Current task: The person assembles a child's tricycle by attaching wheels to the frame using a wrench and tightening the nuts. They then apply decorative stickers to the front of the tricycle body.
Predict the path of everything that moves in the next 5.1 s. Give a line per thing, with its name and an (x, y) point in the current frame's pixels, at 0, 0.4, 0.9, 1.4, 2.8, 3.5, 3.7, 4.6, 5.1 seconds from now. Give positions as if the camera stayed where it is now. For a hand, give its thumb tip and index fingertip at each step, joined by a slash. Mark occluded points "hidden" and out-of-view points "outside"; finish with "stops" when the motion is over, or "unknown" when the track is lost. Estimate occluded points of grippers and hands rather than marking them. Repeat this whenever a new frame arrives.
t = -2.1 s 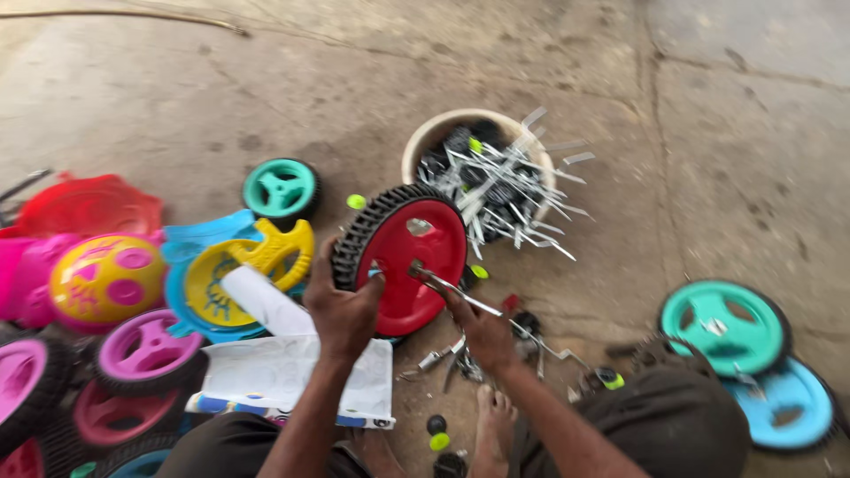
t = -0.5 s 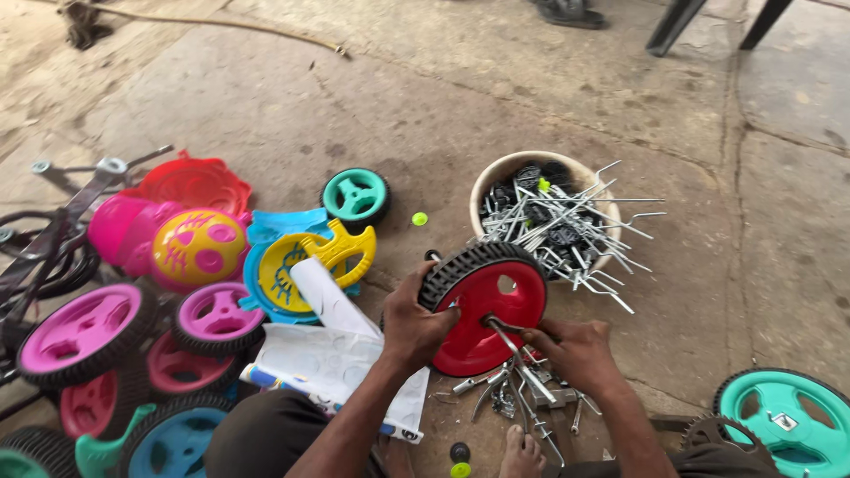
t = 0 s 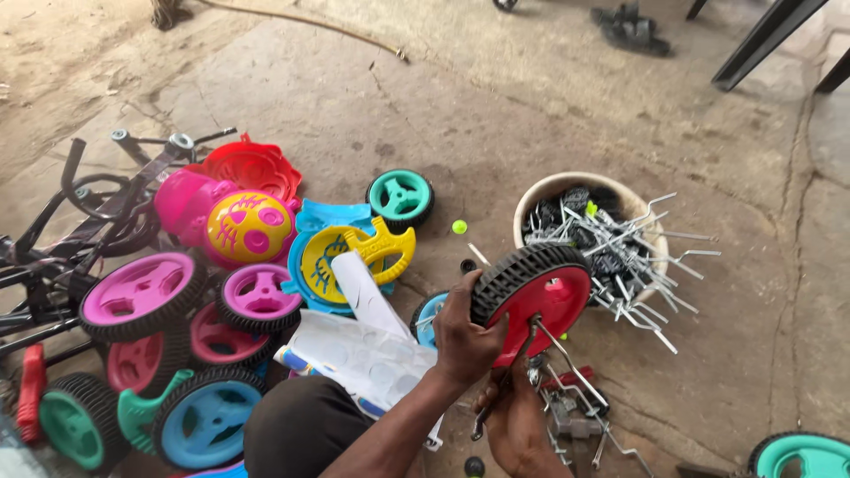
red wheel with black tyre and crank axle: (531, 305) (520, 303) (520, 298) (501, 282) (503, 298) (511, 311) (505, 303) (553, 339) (503, 322)
metal wrench: (489, 405) (548, 333) (547, 343) (522, 328) (530, 339) (531, 343) (508, 341) (521, 343) (530, 344)
left hand: (504, 312)/(480, 271) (493, 306)/(478, 259) (493, 299)/(475, 255) (471, 289)/(449, 256) (476, 299)/(456, 255) (481, 312)/(466, 263) (482, 302)/(453, 263) (589, 414)/(572, 352) (502, 322)/(484, 283)
right hand: (524, 364)/(499, 380) (566, 344)/(564, 343) (556, 338)/(546, 331) (530, 344)/(510, 358) (546, 342)/(542, 343) (539, 345)/(537, 348) (516, 346)/(509, 360) (555, 378)/(567, 358) (530, 356)/(522, 346)

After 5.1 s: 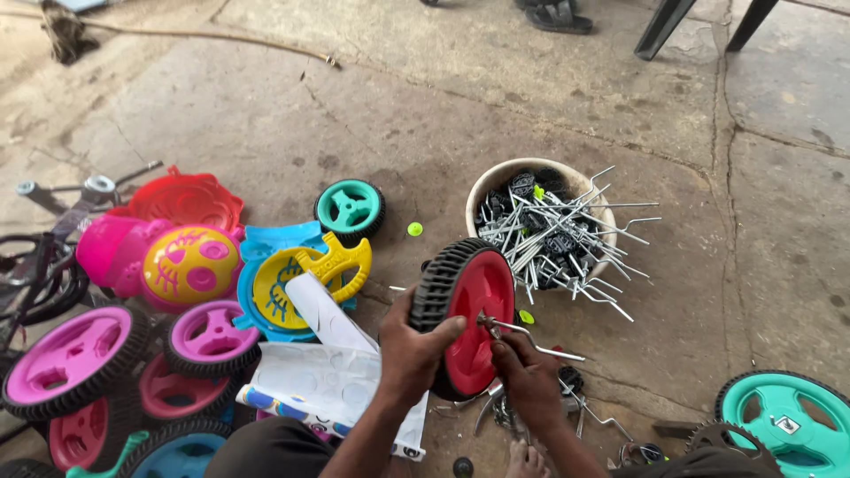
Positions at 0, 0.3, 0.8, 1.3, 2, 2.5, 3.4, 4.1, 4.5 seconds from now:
red wheel with black tyre and crank axle: (464, 320) (472, 324) (475, 323) (470, 311) (442, 308) (459, 294) (497, 341) (478, 328) (477, 322)
metal wrench: (497, 335) (509, 336) (502, 345) (520, 336) (590, 308) (569, 320) (551, 351) (510, 346) (498, 343)
left hand: (462, 321)/(440, 285) (463, 329)/(446, 290) (449, 327)/(430, 288) (438, 306)/(423, 274) (420, 294)/(408, 277) (425, 300)/(414, 275) (468, 340)/(460, 299) (449, 327)/(436, 286) (456, 325)/(437, 288)
right hand: (498, 346)/(490, 338) (523, 342)/(513, 340) (497, 340)/(491, 343) (530, 325)/(518, 333) (594, 313)/(581, 325) (578, 324)/(567, 322) (521, 341)/(517, 341) (502, 341)/(497, 336) (499, 337)/(493, 334)

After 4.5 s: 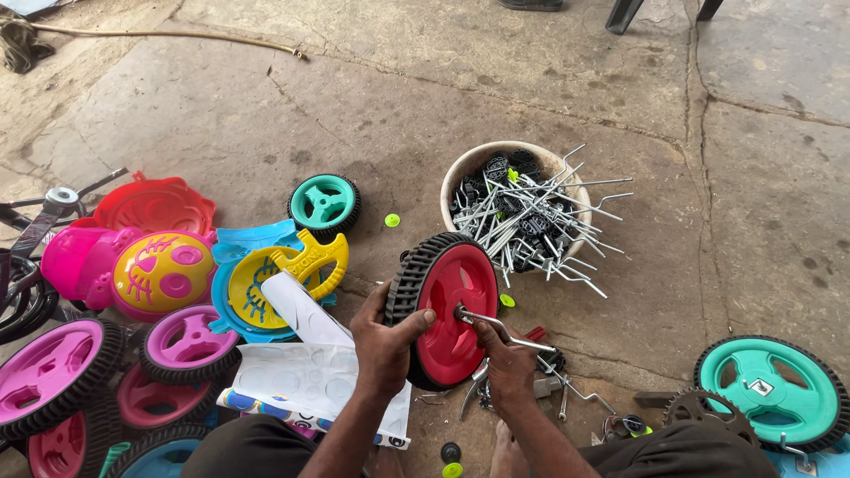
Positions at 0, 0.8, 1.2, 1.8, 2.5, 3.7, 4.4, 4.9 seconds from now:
red wheel with black tyre and crank axle: (444, 311) (441, 307) (464, 303) (644, 303) (705, 347) (701, 337) stops
metal wrench: (481, 328) (504, 319) (602, 338) (716, 331) (834, 399) hidden (423, 416) (423, 416)
left hand: (430, 314)/(412, 279) (416, 299)/(407, 280) (460, 299)/(441, 270) (636, 326)/(604, 278) (511, 350)/(501, 343) (459, 358)/(458, 347) (437, 313)/(427, 309) (454, 315)/(442, 305)
right hand: (480, 322)/(476, 319) (494, 323)/(488, 309) (575, 320)/(578, 306) (691, 337)/(682, 330) (749, 363)/(749, 365) (512, 419)/(515, 408) (496, 367)/(499, 365) (492, 385)/(499, 376)

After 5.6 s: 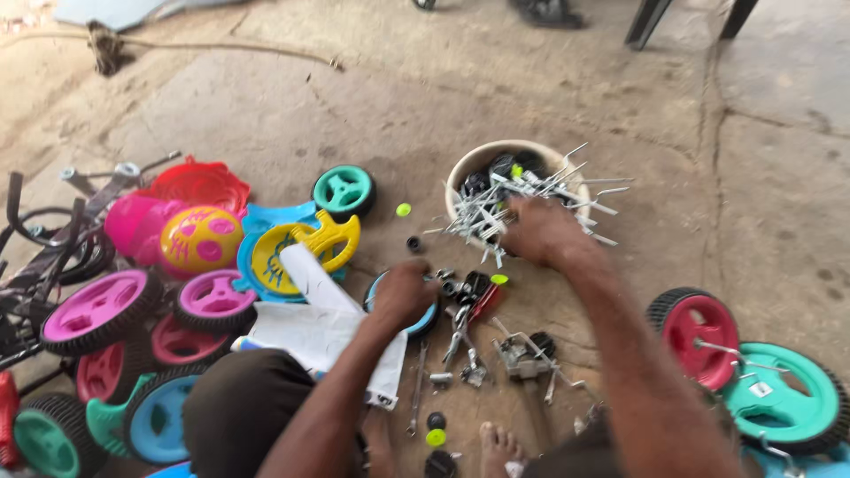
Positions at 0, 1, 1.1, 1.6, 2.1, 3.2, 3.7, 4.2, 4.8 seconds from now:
bent metal crank axle: (494, 228) (473, 254) (485, 265) (441, 269) (440, 296) (416, 286) (410, 268) (403, 265) (402, 278)
left hand: (441, 281)/(429, 276) (466, 270)/(471, 268) (472, 277)/(471, 264) (437, 272)/(437, 264) (440, 313)/(436, 310) (423, 304)/(431, 302) (411, 248)/(416, 251) (388, 241)/(412, 256) (392, 246)/(412, 263)
right hand: (500, 240)/(499, 230) (474, 262)/(473, 255) (486, 273)/(485, 261) (467, 276)/(462, 257) (477, 297)/(477, 281) (493, 256)/(472, 289) (441, 287)/(431, 301) (444, 268)/(430, 290) (441, 290)/(424, 330)

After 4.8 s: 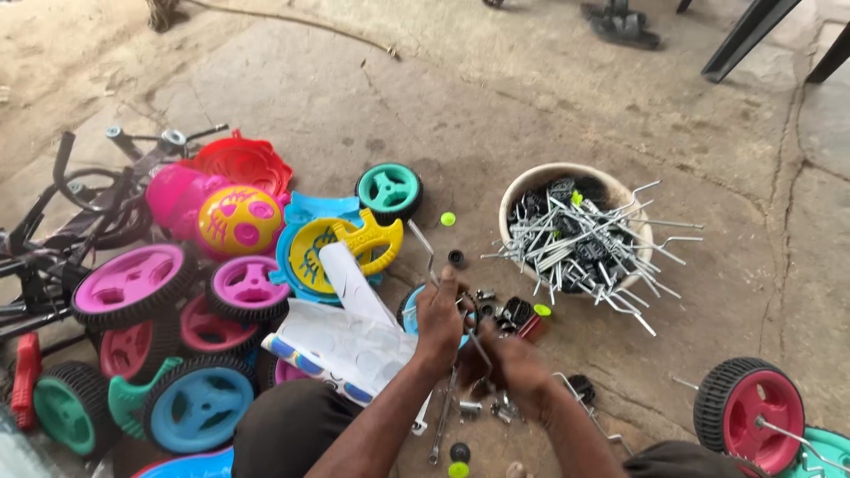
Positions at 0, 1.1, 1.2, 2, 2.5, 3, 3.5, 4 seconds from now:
bent metal crank axle: (452, 303) (408, 293) (382, 302) (159, 328) (149, 339) (289, 298) (409, 229) (463, 287)
large pink wheel with black tyre: (133, 283) (133, 283) (133, 283) (133, 283) (134, 287) (373, 230) (533, 271) (498, 295)
left hand: (447, 267)/(464, 287) (392, 249)/(426, 263) (345, 239)/(381, 250) (122, 304)/(127, 309) (130, 295)/(132, 320) (316, 264)/(317, 245) (446, 223)/(456, 223) (469, 261)/(497, 260)
right hand: (492, 322)/(468, 362) (413, 318)/(407, 316) (397, 327)/(396, 326) (231, 314)/(227, 310) (261, 322)/(259, 322) (450, 258)/(437, 272) (548, 318)/(542, 328) (514, 327)/(509, 338)

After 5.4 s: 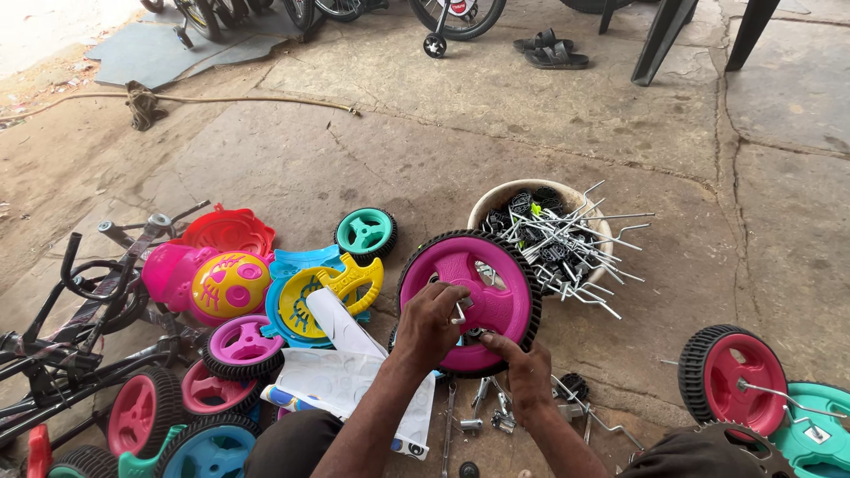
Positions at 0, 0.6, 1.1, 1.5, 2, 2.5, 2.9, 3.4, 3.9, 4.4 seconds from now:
bent metal crank axle: (458, 308) (458, 305) (462, 296) (463, 299) (448, 308) (440, 333) (473, 302) (510, 324) (489, 348) (474, 366)
large pink wheel with black tyre: (467, 303) (471, 299) (459, 303) (467, 301) (460, 306) (450, 312) (451, 312) (477, 336) (480, 366) (469, 379)
left hand: (459, 312)/(465, 291) (463, 312)/(436, 290) (369, 296)/(395, 305) (435, 314)/(429, 309) (447, 311)/(434, 303) (424, 302)/(437, 295) (421, 298)/(439, 280) (447, 299)/(465, 286) (411, 326)/(438, 331) (452, 346)/(415, 356)
right hand: (488, 338)/(490, 335) (491, 334)/(497, 327) (498, 324)/(505, 337) (497, 325)/(508, 333) (483, 331)/(489, 325) (455, 348)/(493, 334) (501, 317)/(512, 309) (494, 325)/(490, 320) (467, 349)/(475, 359) (460, 376)/(464, 365)

